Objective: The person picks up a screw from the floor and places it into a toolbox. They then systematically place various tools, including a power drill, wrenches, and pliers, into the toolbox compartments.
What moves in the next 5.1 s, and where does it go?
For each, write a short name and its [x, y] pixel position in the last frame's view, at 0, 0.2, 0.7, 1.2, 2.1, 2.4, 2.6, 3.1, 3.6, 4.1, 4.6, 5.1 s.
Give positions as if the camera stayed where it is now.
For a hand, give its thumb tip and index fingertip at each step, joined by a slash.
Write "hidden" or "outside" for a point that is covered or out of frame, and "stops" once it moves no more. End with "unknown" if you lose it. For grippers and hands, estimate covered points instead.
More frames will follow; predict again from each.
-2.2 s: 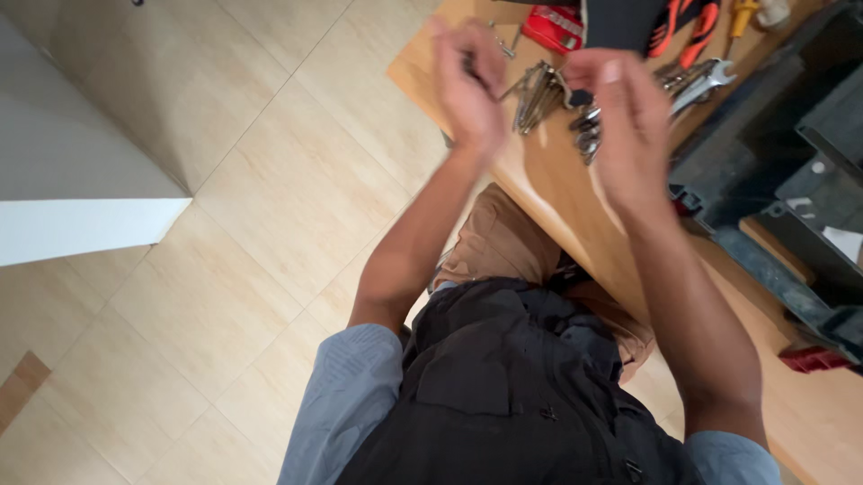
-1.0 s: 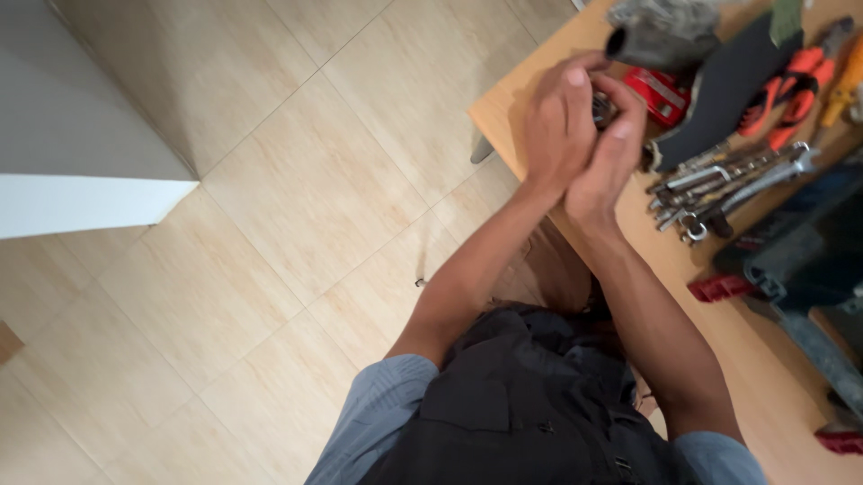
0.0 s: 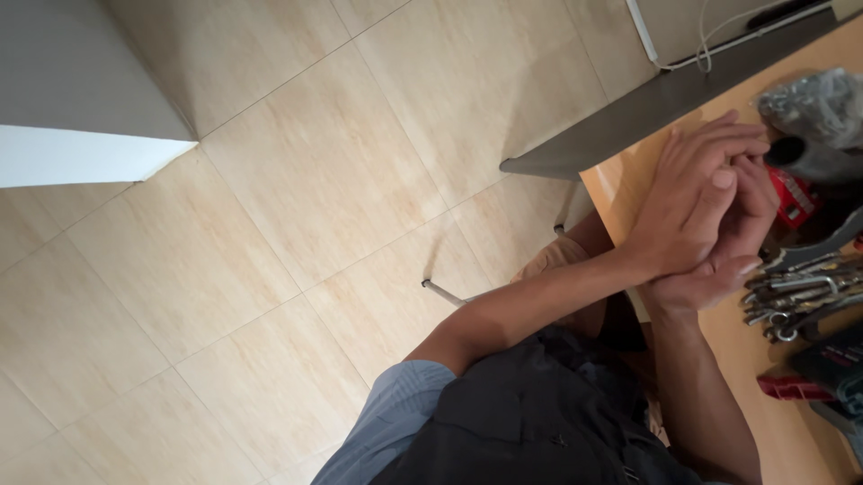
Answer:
pile of silver screws and bolts: [740, 184] [732, 181] [829, 169] stops
left hand: [729, 173]/[745, 162] [715, 165]/[741, 137] [660, 130]/[685, 76] [659, 73]/[672, 43] [500, 84]/[521, 42] [579, 17]/outside outside outside outside outside outside outside
right hand: [741, 212]/[720, 163] [777, 244]/[759, 163] [787, 181]/[801, 104] [747, 122]/[770, 58] [549, 112]/[568, 44] [615, 26]/outside [695, 0]/outside outside outside outside outside outside

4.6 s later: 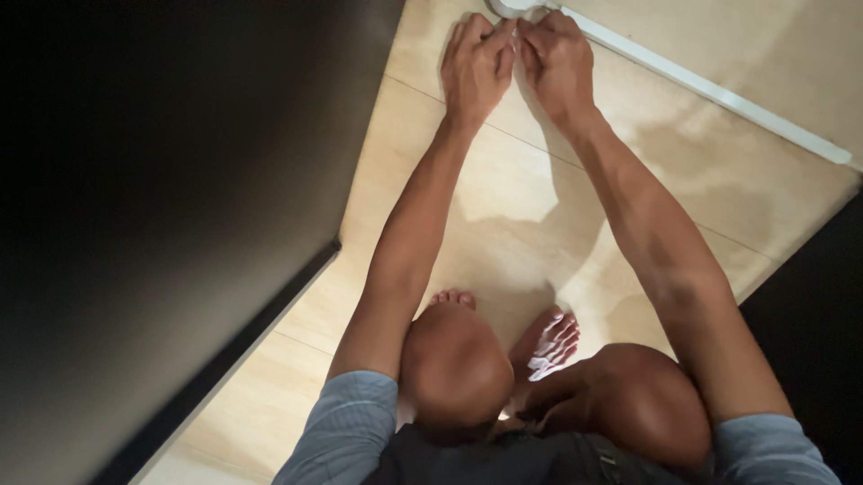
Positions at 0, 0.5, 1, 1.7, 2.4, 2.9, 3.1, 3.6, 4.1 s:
single small screw: [515, 32] [522, 25] [650, 150] outside hidden hidden hidden hidden hidden
left hand: [507, 40]/[515, 17] [514, 31]/[521, 19] [652, 158]/[662, 148] [862, 254]/outside outside outside outside outside outside
right hand: [524, 42]/[518, 25] [530, 29]/[530, 24] [660, 151]/[658, 155] outside outside outside outside outside outside

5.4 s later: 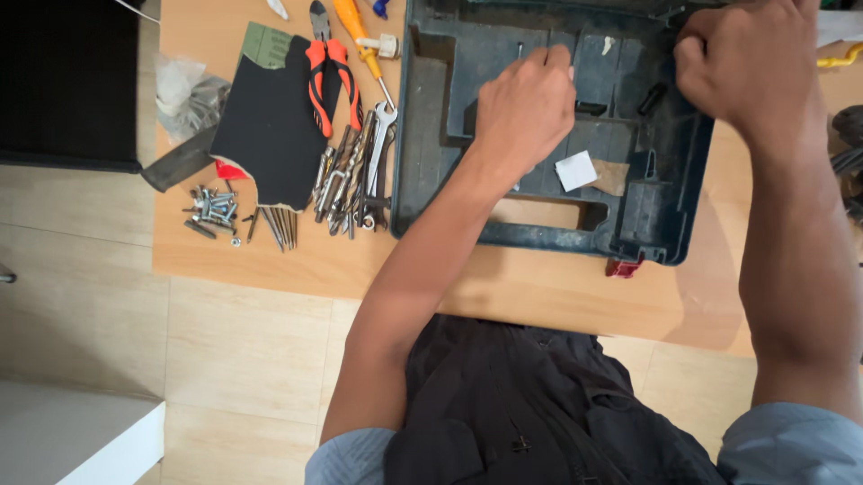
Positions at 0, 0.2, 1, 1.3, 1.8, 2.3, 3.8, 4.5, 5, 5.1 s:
handful of small dark screws: hidden hidden [539, 60] [524, 33] hidden hidden [523, 71] [508, 78] [335, 205] [273, 265]
left hand: [566, 78]/[557, 74] [573, 75]/[563, 71] [532, 26]/[553, 39] outside/[534, 10] outside/[547, 14] [534, 51]/[546, 58] [496, 35]/[543, 26] [475, 42]/[524, 19] [296, 210]/[311, 178] [243, 283]/[245, 240]
right hand: [717, 57]/[707, 53] [698, 61]/[683, 56] [612, 64]/[610, 48] [602, 11]/[608, 3] [575, 44]/[568, 42] [570, 70]/[573, 68] outside/[586, 13] [591, 13]/[591, 8] [349, 256]/[315, 248] [312, 285]/[279, 274]

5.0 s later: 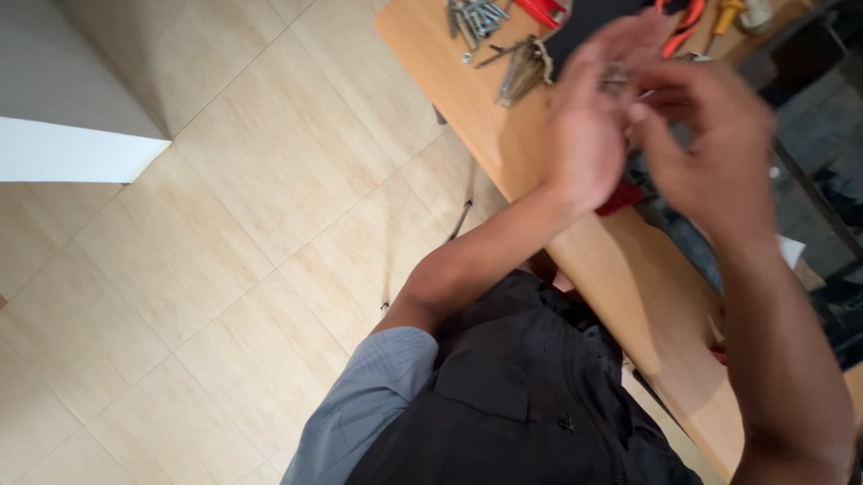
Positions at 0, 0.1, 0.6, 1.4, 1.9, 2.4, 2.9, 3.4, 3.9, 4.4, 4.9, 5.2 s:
handful of small dark screws: [614, 81] [523, 72] outside hidden hidden hidden hidden hidden hidden hidden hidden hidden
left hand: [587, 53]/[628, 43] [490, 59]/[530, 32] [380, 2]/outside [348, 18]/outside [555, 60]/[564, 27] [834, 209]/outside [794, 245]/[795, 249] outside outside outside outside outside
right hand: [639, 112]/[648, 75] [566, 108]/[570, 71] [462, 22]/outside [477, 40]/outside [563, 117]/[591, 80] outside outside outside outside outside outside outside

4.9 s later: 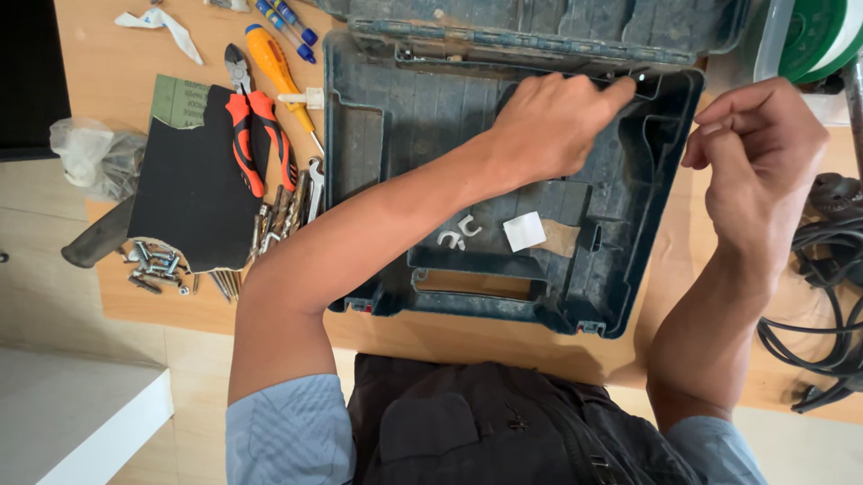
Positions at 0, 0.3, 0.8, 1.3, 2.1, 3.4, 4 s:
left hand: [574, 127]/[608, 97] [582, 132]/[599, 120] [578, 122]/[617, 106] [586, 113]/[603, 108] [596, 135]/[593, 121] [779, 236]/[775, 265] [529, 139]/[577, 136]
right hand: [716, 122]/[708, 126] [710, 129]/[700, 131] [697, 127]/[684, 132] [690, 122]/[683, 127] [706, 158]/[714, 127] outside [648, 187]/[645, 181]

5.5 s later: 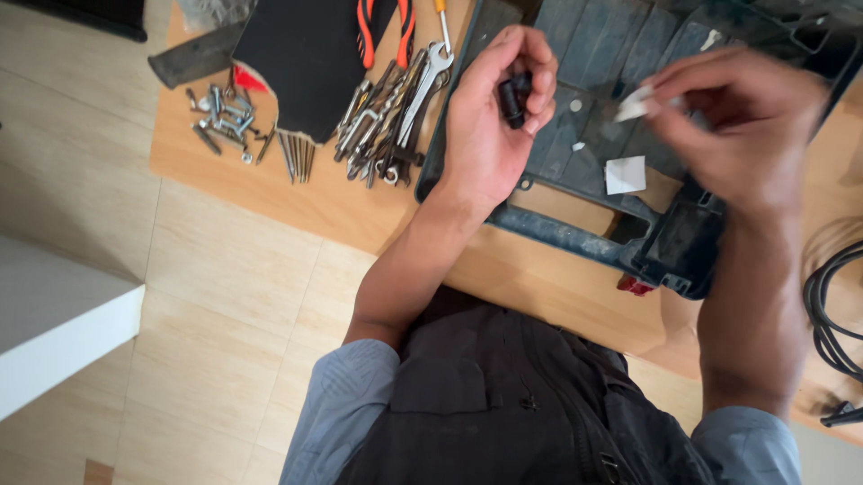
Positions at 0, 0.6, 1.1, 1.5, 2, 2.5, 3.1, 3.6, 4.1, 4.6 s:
short dark plastic piece: [522, 85] [468, 136] hidden hidden hidden hidden hidden hidden hidden hidden
black cylindrical bit: [511, 104] [462, 154] [155, 148] [172, 78] [197, 80] [197, 80] hidden hidden hidden hidden
white plastic cable clip: [634, 104] [455, 156] [230, 172] [106, 132] [127, 106] outside outside hidden hidden hidden
white plastic cable clip: [639, 100] [450, 162] [221, 174] [96, 134] [119, 104] outside outside hidden hidden hidden
left hand: [505, 34]/[537, 58] [428, 91]/[489, 71] [113, 161]/[183, 128] [117, 82]/[176, 47] [90, 65]/[120, 19] [94, 48]/[63, 13] outside outside [520, 96]/[538, 78] [596, 116]/[585, 115]
right hand: [638, 106]/[651, 92] [499, 124]/[480, 115] [267, 141]/[251, 128] [167, 105]/[138, 99] [172, 92]/[139, 76] unknown

